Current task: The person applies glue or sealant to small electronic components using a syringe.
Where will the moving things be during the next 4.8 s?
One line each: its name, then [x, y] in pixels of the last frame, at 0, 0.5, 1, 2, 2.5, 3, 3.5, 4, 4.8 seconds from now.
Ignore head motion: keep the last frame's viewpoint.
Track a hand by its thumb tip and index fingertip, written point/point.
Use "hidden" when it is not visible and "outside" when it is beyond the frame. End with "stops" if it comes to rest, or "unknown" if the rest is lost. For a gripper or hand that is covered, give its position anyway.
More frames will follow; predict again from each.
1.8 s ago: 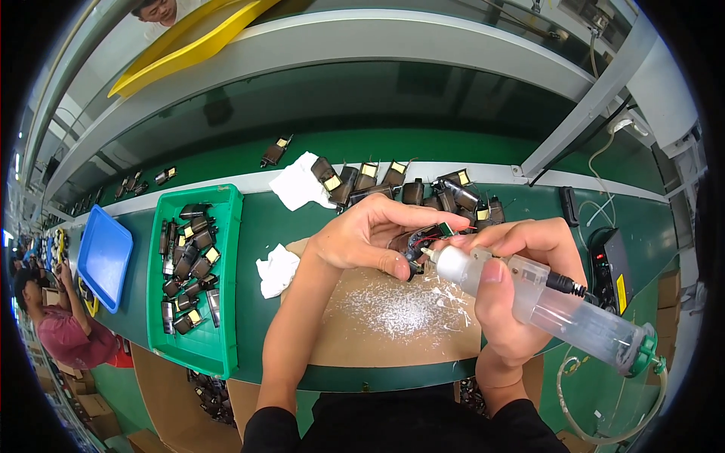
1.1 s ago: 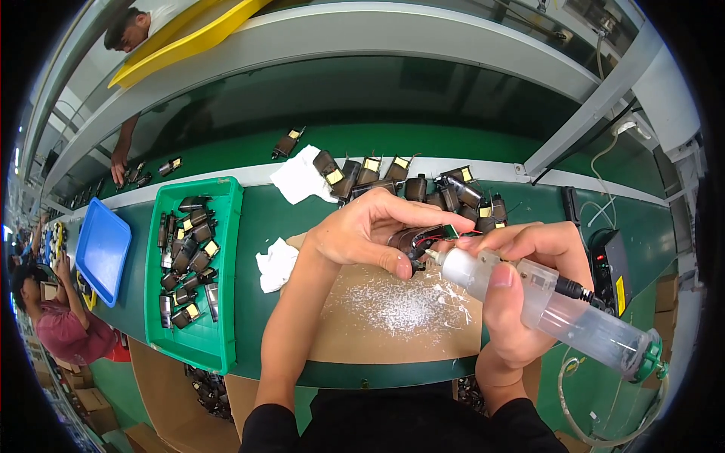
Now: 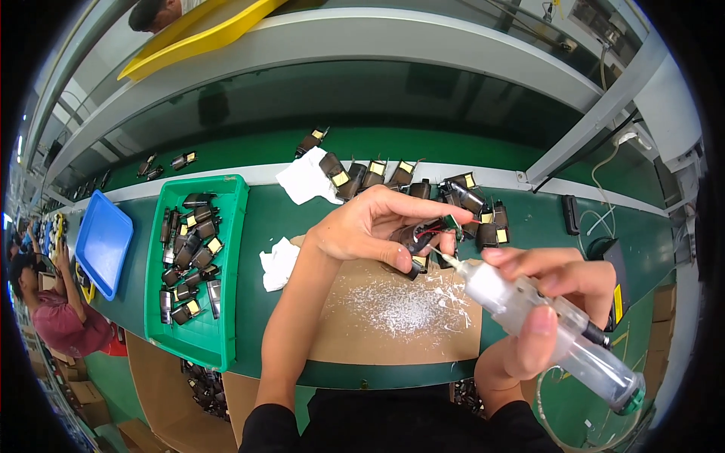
clear glue syringe: [548, 332] [594, 287] [601, 287] [575, 307] [562, 305] [559, 308] [557, 310] [556, 312] [557, 320]
dark component with circuit board: [420, 236] [198, 218] hidden hidden hidden hidden hidden hidden hidden
dark component with circuit board: [310, 142] [310, 142] [342, 133] [437, 229] [439, 245] [439, 249] [436, 250] [433, 251] [431, 256]
left hand: [410, 278]/[459, 214] [242, 193]/[227, 163] [334, 142]/[328, 128] [428, 251]/[467, 193] [417, 265]/[464, 226] [414, 268]/[462, 232] [415, 268]/[461, 233] [414, 270]/[460, 233] [409, 277]/[459, 240]
right hand: [522, 306]/[549, 273] [593, 248]/[592, 233] [583, 243]/[586, 232] [544, 268]/[553, 253] [516, 266]/[536, 251] [513, 272]/[533, 256] [512, 274]/[532, 256] [513, 276]/[534, 260] [513, 286]/[537, 267]

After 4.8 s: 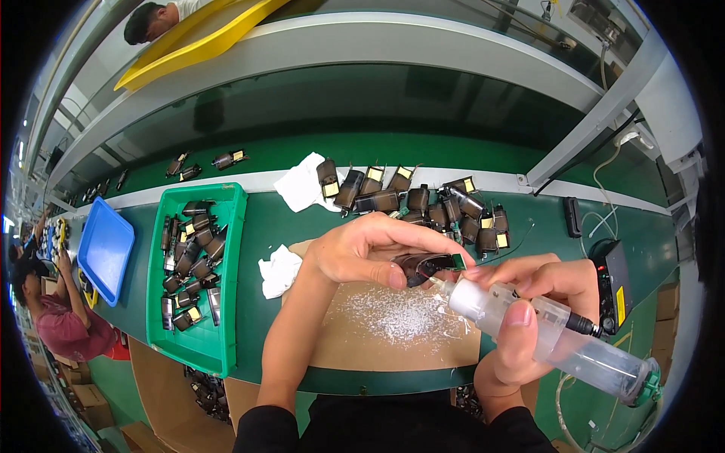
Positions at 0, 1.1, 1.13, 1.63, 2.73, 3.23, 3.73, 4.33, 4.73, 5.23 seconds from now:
clear glue syringe: [551, 336] [559, 364] [562, 363] [584, 359] [556, 340] [542, 313] [531, 307] [528, 308] [528, 311] [527, 317]
dark component with circuit board: [423, 268] [394, 250] [359, 233] hidden hidden hidden hidden hidden hidden hidden
dark component with circuit board: [327, 179] [327, 179] [327, 179] [328, 181] [398, 210] [411, 247] [408, 247] [410, 251] [409, 253] [407, 256]
left hand: [399, 291]/[453, 250] [370, 271]/[416, 229] [363, 253]/[396, 210] [325, 167]/[309, 156] [382, 195]/[427, 182] [398, 238]/[442, 228] [394, 247]/[439, 226] [394, 255]/[443, 225] [392, 260]/[439, 229] [388, 265]/[438, 235]
right hand: [505, 303]/[532, 280] [556, 361]/[582, 315] [574, 359]/[589, 314] [593, 338]/[594, 298] [547, 297]/[556, 271] [495, 269]/[512, 252] [473, 264]/[492, 249] [470, 263]/[489, 250] [469, 267]/[489, 252] [468, 276]/[490, 259]

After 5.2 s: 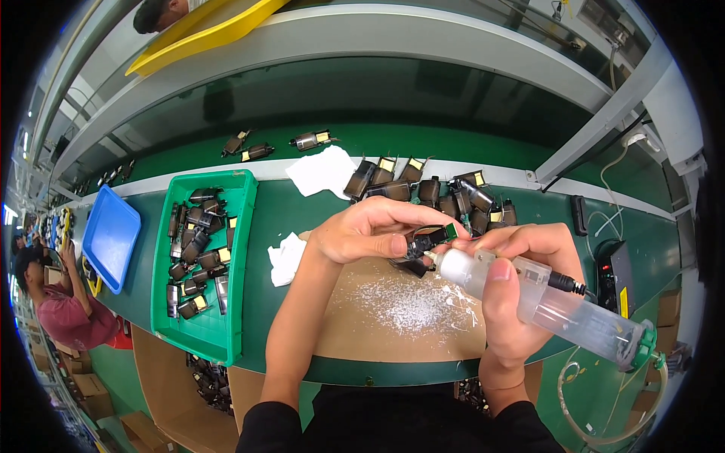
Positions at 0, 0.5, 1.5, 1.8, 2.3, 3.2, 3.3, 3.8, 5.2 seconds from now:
clear glue syringe: [542, 302] [544, 306] [587, 317] [583, 306] [553, 313] [537, 311] [538, 312] [537, 312] [555, 347]
dark component with circuit board: [310, 140] [310, 140] [334, 135] [348, 133] [415, 235] [422, 245] [422, 246] [417, 248] [372, 235]
left hand: [405, 250]/[453, 223] [407, 251]/[454, 227] [334, 144]/[335, 124] [367, 141]/[357, 126] [398, 232]/[456, 205] [401, 272]/[458, 225] [401, 270]/[458, 225] [399, 273]/[457, 227] [378, 256]/[413, 203]
right hand: [485, 260]/[507, 245] [488, 267]/[512, 249] [582, 277]/[570, 255] [578, 264]/[569, 248] [513, 264]/[530, 247] [476, 269]/[499, 251] [475, 269]/[501, 252] [477, 272]/[500, 253] [543, 311]/[552, 283]

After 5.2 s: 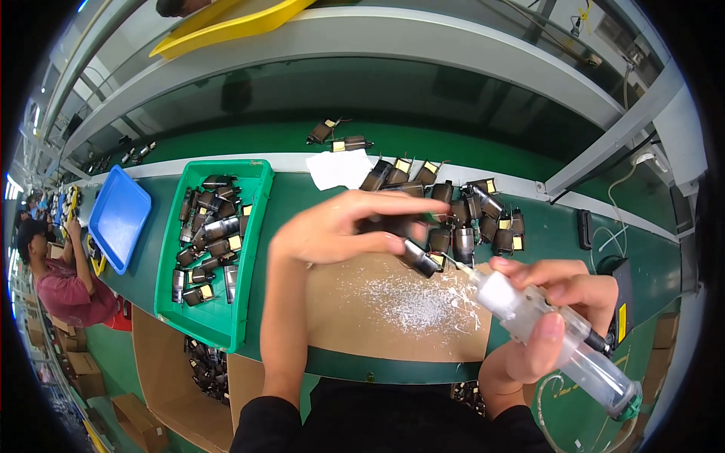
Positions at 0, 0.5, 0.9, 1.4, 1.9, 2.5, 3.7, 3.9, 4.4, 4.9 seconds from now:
clear glue syringe: [557, 342] [582, 327] [583, 322] [567, 320] [555, 310] [549, 311] [543, 331] stops
dark component with circuit board: [350, 144] [350, 144] [361, 123] [393, 165] [434, 235] [437, 242] [445, 243] [441, 243] [440, 249] [438, 249]
left hand: [394, 250]/[430, 203] [341, 145]/[347, 121] [361, 132]/[364, 104] [384, 154]/[413, 130] [425, 222]/[474, 210] [423, 233]/[467, 230] [421, 256]/[473, 232] [419, 256]/[470, 235] [415, 256]/[470, 240] [414, 257]/[470, 243]
right hand: [548, 306]/[557, 283] [562, 290]/[576, 271] [558, 284]/[573, 268] [543, 278]/[556, 263] [520, 270]/[537, 252] [502, 269]/[524, 250] [491, 285]/[517, 265] [489, 287]/[515, 267] [495, 292]/[518, 270] [494, 295]/[519, 271]

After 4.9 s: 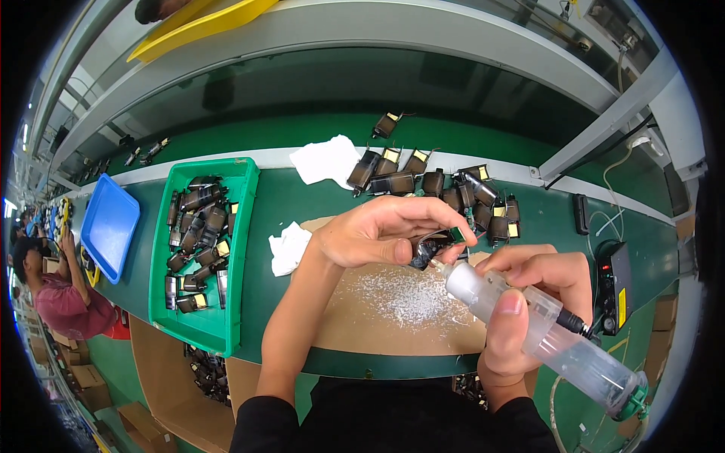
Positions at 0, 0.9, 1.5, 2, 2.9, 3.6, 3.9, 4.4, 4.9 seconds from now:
clear glue syringe: [545, 335] [541, 344] [537, 343] [594, 328] [620, 287] [565, 319] [557, 313] stops
dark component with circuit board: [431, 247] [430, 249] [426, 249] [248, 197] hidden hidden hidden hidden hidden
dark component with circuit board: [386, 125] [386, 125] [386, 125] [386, 125] [428, 104] [424, 231] [426, 242] [433, 245] [434, 247]
left hand: [403, 257]/[464, 237] [397, 263]/[467, 239] [399, 265]/[460, 238] [271, 206]/[267, 168] [433, 122]/[422, 100] [405, 217]/[465, 203] [418, 234]/[473, 218] [420, 252]/[473, 225] [419, 258]/[471, 229]
right hand: [493, 295]/[519, 268] [489, 300]/[519, 279] [490, 301]/[519, 279] [589, 297]/[597, 270] [621, 250]/[616, 240] [524, 282]/[548, 259] [509, 270]/[531, 250] [502, 270]/[523, 251] [496, 274]/[522, 253]

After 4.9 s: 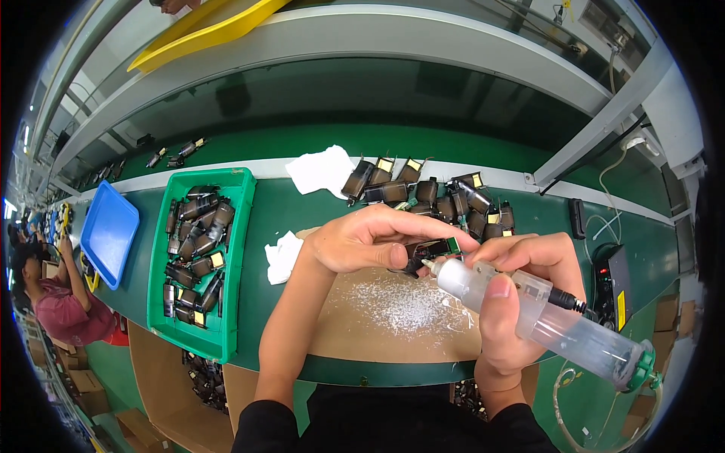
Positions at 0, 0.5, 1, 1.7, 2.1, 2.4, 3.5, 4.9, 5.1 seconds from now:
clear glue syringe: [542, 318] [544, 316] [542, 319] [541, 325] [551, 342] [572, 326] [550, 333] [487, 328] [491, 326]
dark component with circuit board: [423, 254] [421, 256] [419, 257] [419, 259] [407, 246] [183, 228] hidden hidden hidden
crumpled white tissue: [282, 257] [282, 257] [282, 257] [282, 257] [282, 257] [282, 257] [384, 253] [438, 327] [436, 330]
left hand: [405, 264]/[460, 235] [401, 270]/[458, 239] [397, 270]/[455, 241] [397, 266]/[459, 244] [399, 248]/[447, 226] [207, 220]/[194, 188] [350, 261]/[380, 230] [396, 334]/[419, 319] [408, 337]/[427, 314]
right hand: [481, 278]/[507, 257] [484, 280]/[508, 259] [484, 285]/[507, 262] [485, 291]/[510, 266] [530, 310]/[552, 281] [573, 281]/[566, 263] [518, 305]/[522, 276] [486, 349]/[476, 303] [515, 331]/[491, 296]

